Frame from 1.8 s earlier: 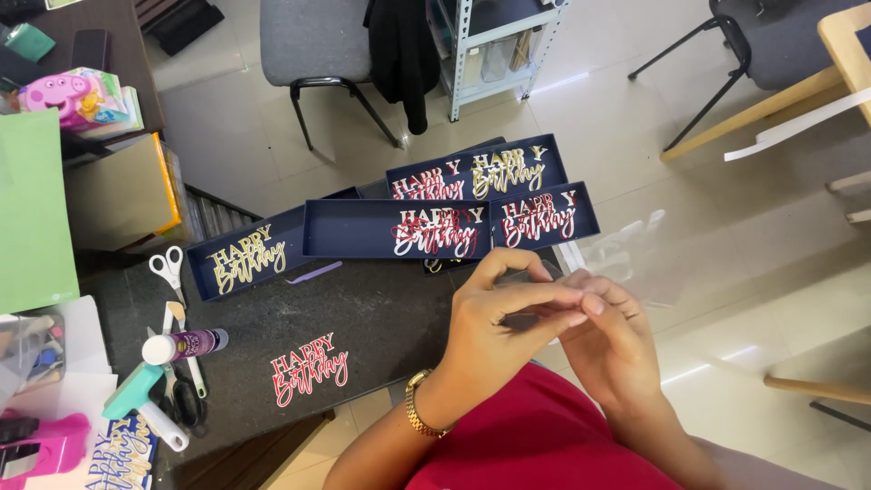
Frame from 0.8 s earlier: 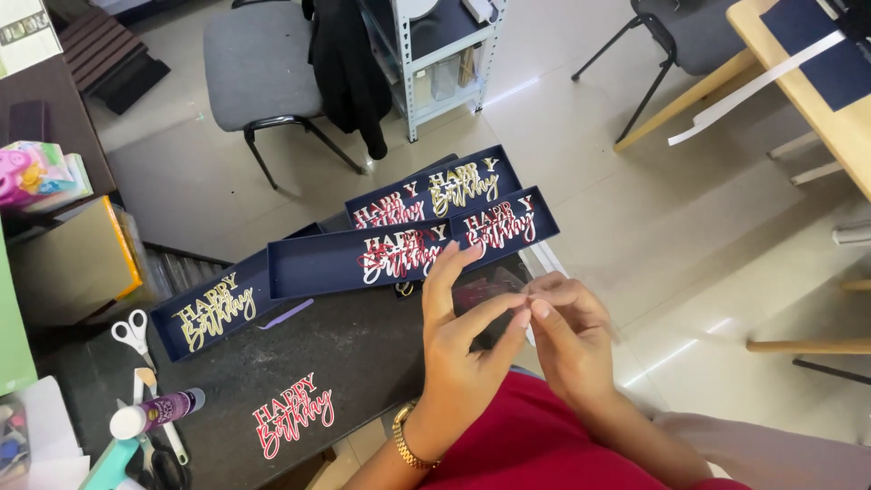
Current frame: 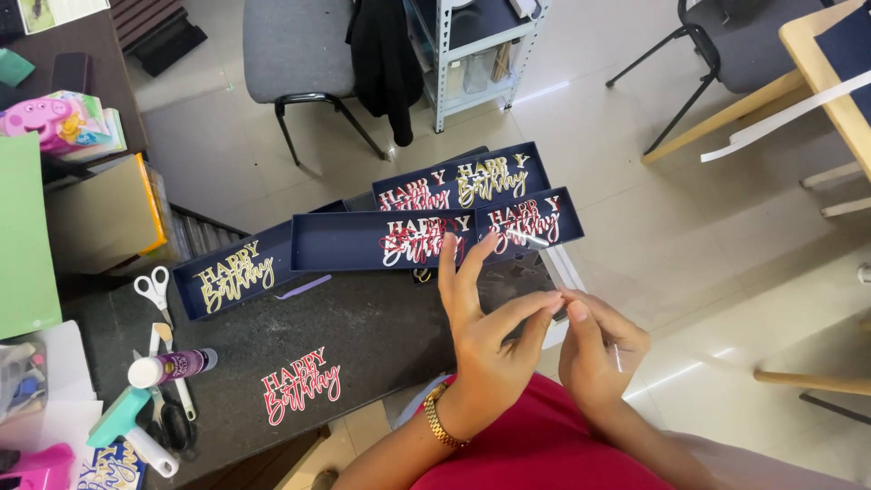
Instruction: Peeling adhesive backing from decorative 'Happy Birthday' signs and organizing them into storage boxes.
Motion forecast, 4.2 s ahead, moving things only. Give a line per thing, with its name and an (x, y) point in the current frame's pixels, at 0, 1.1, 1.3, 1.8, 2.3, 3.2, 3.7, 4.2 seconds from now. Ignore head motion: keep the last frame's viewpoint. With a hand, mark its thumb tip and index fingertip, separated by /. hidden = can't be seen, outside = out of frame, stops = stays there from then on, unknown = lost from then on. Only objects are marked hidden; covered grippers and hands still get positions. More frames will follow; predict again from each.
clear plastic cut-out sheet: (558, 279) (557, 278) (579, 282) (586, 279) (586, 276) (575, 278) (588, 290) (623, 287)
left hand: (551, 294)/(558, 298) (551, 299)/(553, 305) (555, 296)/(549, 299) (546, 294)/(548, 296) (556, 307)/(550, 305) (546, 300)/(551, 304) (540, 296)/(541, 308) (537, 306)/(547, 308)
right hand: (577, 306)/(567, 294) (569, 295)/(563, 303) (574, 293)/(568, 311) (559, 306)/(553, 311) (568, 311)/(565, 312) (568, 303)/(567, 315) (563, 301)/(561, 308) (594, 288)/(597, 301)

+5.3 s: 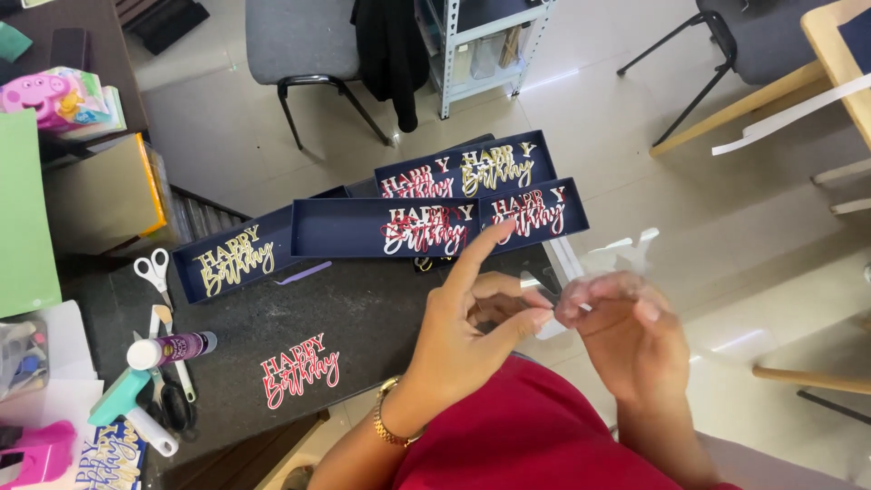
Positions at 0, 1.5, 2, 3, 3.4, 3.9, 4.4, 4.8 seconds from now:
clear plastic cut-out sheet: (588, 275) (537, 295) (510, 279) (546, 262) (553, 277) (528, 273) (567, 277) (615, 257)
left hand: (548, 315)/(514, 225) (550, 357)/(488, 247) (549, 300)/(548, 291) (474, 301)/(475, 280) (562, 321)/(553, 306) (543, 308)/(564, 308) (513, 311)/(513, 308) (570, 407)/(553, 402)
right hand: (637, 305)/(596, 296) (579, 319)/(580, 307) (555, 309)/(565, 302) (579, 306)/(582, 289) (580, 321)/(584, 308) (585, 316)/(579, 312) (591, 315)/(585, 322) (651, 281)/(637, 273)

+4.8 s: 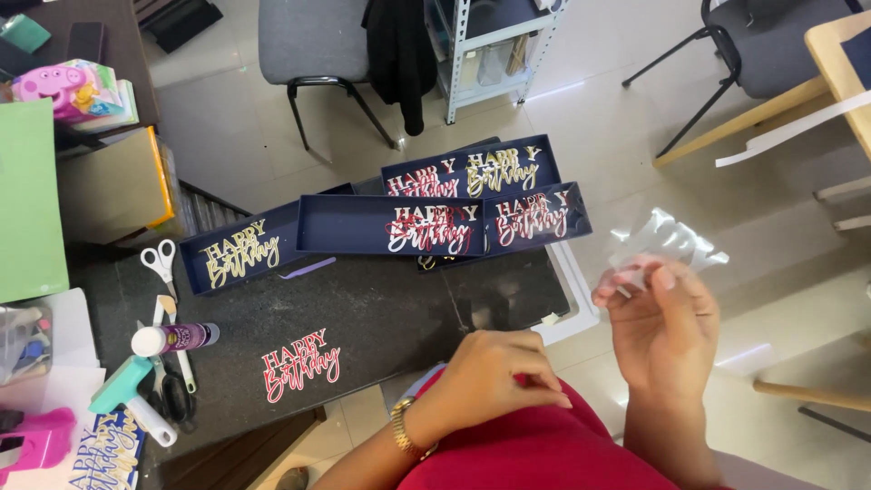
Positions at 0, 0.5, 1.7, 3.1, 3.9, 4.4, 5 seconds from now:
clear plastic cut-out sheet: (619, 252) (581, 243) (488, 255) (491, 253) (488, 269) (488, 275) (489, 261)
left hand: (572, 400)/(555, 396) (525, 330)/(544, 270) (544, 308)/(527, 253) (545, 296)/(514, 232) (542, 301)/(512, 256) (540, 302)/(507, 267) (543, 307)/(485, 271)
right hand: (654, 276)/(641, 268) (624, 273)/(605, 267) (563, 310)/(554, 317) (562, 298)/(561, 296) (561, 299)/(553, 307) (558, 294)/(556, 306) (555, 306)/(574, 301)

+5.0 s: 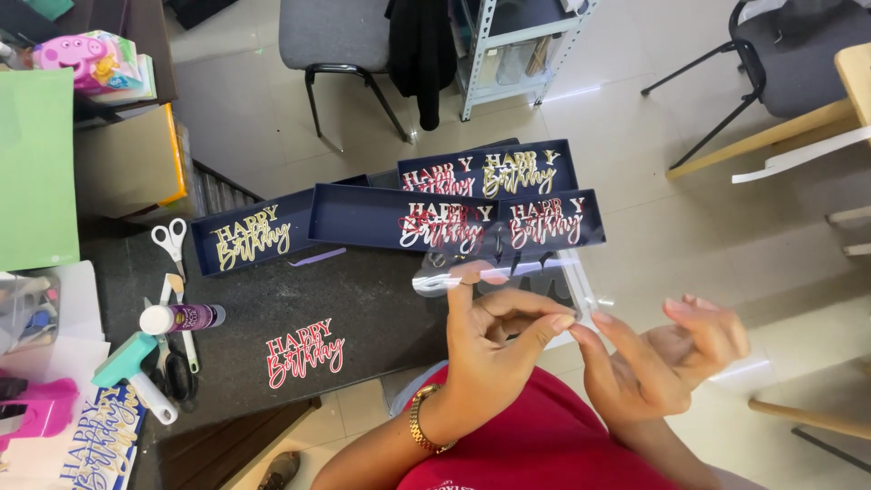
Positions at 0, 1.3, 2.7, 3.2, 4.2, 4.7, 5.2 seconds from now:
clear plastic cut-out sheet: (510, 269) (486, 369) (533, 284) (508, 297) (499, 324) (500, 324) (493, 332)
left hand: (563, 321)/(506, 279) (559, 351)/(523, 353) (556, 344)/(563, 271) (552, 312)/(570, 278) (554, 318)/(543, 310) stops
right hand: (575, 319)/(595, 317) (585, 332)/(571, 339) (569, 313)/(575, 302) (599, 280)/(599, 278) (563, 309)/(558, 304) (559, 317)/(573, 283) (574, 317)/(565, 324)

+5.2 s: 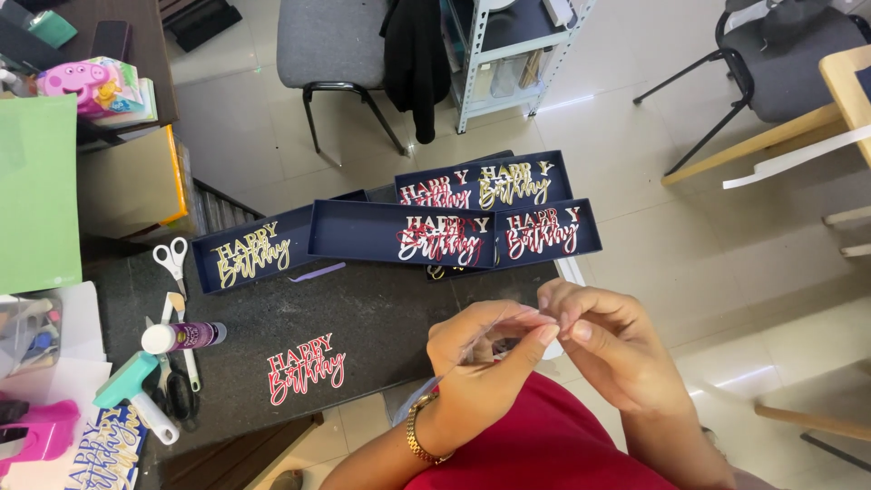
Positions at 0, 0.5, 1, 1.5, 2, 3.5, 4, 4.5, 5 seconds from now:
clear plastic cut-out sheet: (493, 343) (491, 349) (492, 358) (507, 304) (491, 303) (468, 361) (410, 366) (206, 380) (43, 425)
left hand: (553, 330)/(539, 314) (549, 326)/(540, 319) (544, 326)/(539, 318) (547, 322)/(554, 306) (542, 321)/(532, 299) (514, 337)/(502, 335) (458, 345)/(443, 341) (248, 368)/(196, 324) (37, 431)/(61, 440)
right hand: (572, 326)/(563, 334) (568, 330)/(560, 332) (555, 326)/(559, 326) (590, 314)/(586, 279) (551, 325)/(553, 320) (542, 355)/(527, 345) (479, 352)/(471, 360) (271, 361)/(278, 382) (160, 380)/(147, 383)

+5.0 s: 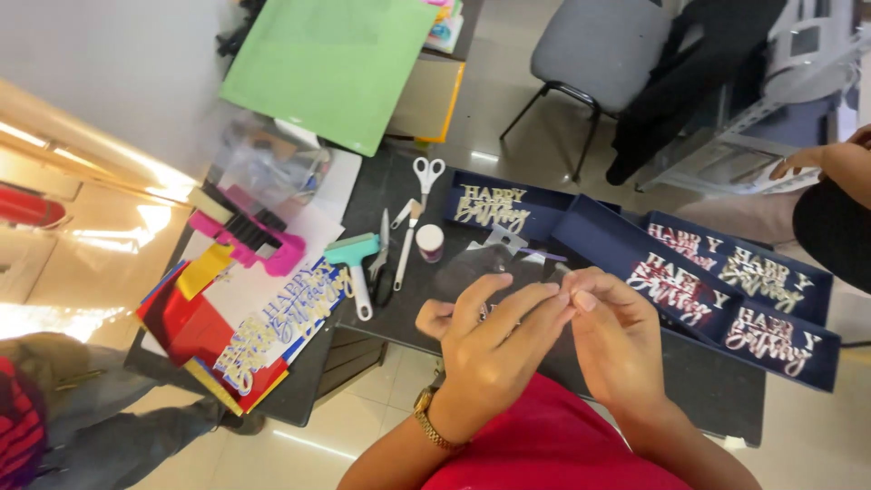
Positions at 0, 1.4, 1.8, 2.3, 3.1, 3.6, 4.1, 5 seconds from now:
clear plastic cut-out sheet: (497, 279) (472, 324) (479, 336) (485, 348) (501, 400) (500, 427) (506, 415) (521, 356)
left hand: (566, 292)/(557, 306) (495, 317)/(481, 312) (486, 328)/(495, 323) (487, 329)/(487, 316) (511, 379)/(506, 376) (515, 399)/(510, 403) (506, 390)/(507, 394) (493, 364)/(510, 370)
right hand: (581, 296)/(570, 292) (506, 314)/(501, 309) (511, 317)/(500, 326) (521, 331)/(510, 341) (535, 385)/(529, 378) (534, 388)/(515, 398) (531, 382)/(528, 386) (534, 358)/(532, 361)

